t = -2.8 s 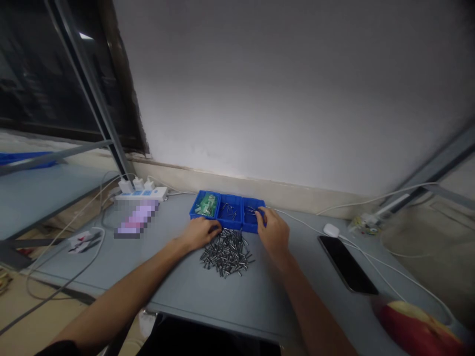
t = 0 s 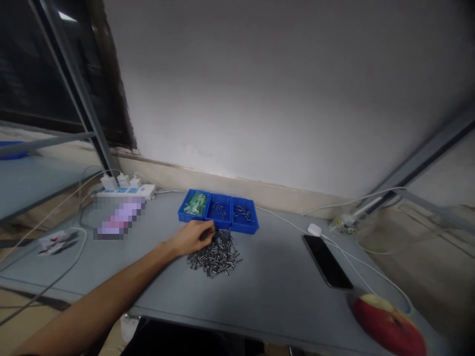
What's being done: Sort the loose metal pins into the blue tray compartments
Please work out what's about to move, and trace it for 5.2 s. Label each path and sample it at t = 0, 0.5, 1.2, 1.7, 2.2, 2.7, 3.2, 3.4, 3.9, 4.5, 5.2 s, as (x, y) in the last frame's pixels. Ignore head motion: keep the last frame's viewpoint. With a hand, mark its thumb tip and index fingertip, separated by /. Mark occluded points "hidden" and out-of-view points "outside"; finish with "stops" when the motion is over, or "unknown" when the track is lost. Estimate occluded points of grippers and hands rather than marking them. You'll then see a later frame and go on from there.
small metal pin: (214, 232) (214, 234) (219, 232) (216, 231) (217, 232) (218, 232) (218, 232) (218, 232) (217, 231) (248, 211) hidden

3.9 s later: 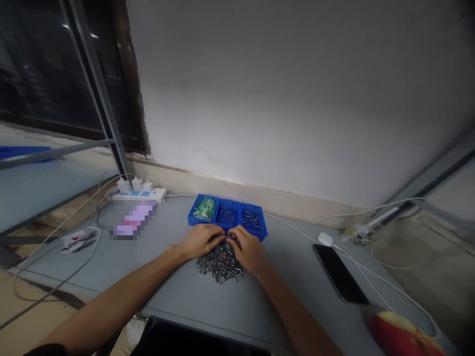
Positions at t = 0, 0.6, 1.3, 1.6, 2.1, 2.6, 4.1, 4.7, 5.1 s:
small metal pin: (226, 235) (257, 217) hidden hidden hidden hidden hidden hidden hidden
right hand: (229, 237)/(227, 239) (258, 219)/(253, 215) (231, 236)/(226, 238) (231, 236)/(226, 238) (230, 238)/(226, 238) (229, 238)/(226, 238) (237, 232)/(231, 233) (242, 229)/(239, 231) (231, 245)/(232, 245)

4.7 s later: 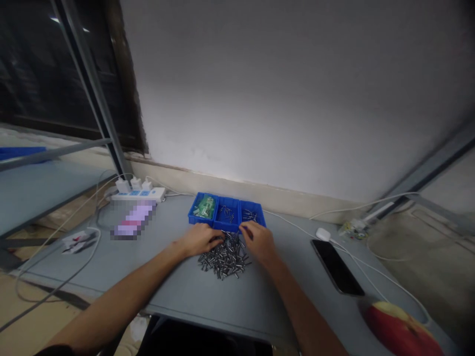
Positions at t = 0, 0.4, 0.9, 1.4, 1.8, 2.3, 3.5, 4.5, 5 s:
right hand: (241, 227)/(238, 228) (231, 243)/(232, 243) (229, 243)/(228, 244) (228, 240)/(228, 241) (228, 236)/(227, 241) (233, 233)/(230, 236) (232, 234)/(229, 232) (232, 235)/(230, 236) (234, 232)/(231, 237)

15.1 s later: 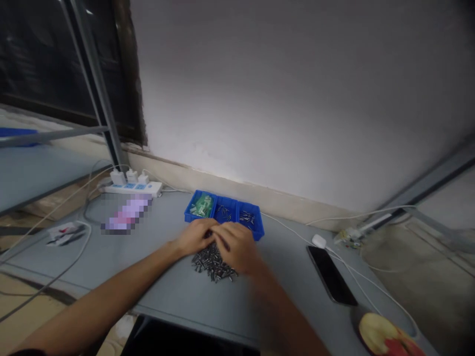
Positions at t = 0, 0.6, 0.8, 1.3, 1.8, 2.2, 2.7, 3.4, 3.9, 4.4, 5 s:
small metal pin: (226, 234) (223, 233) (223, 233) (224, 232) (224, 233) (226, 232) (224, 233) (224, 233) (223, 233) (224, 233) (252, 217)
right hand: (220, 234)/(216, 230) (225, 233)/(223, 234) (226, 232)/(223, 235) (227, 232)/(223, 236) (225, 232)/(223, 234) (227, 232)/(223, 233) (227, 231)/(224, 235) (225, 232)/(223, 233) (226, 232)/(223, 235) (229, 229)/(226, 236) (253, 217)/(255, 210)

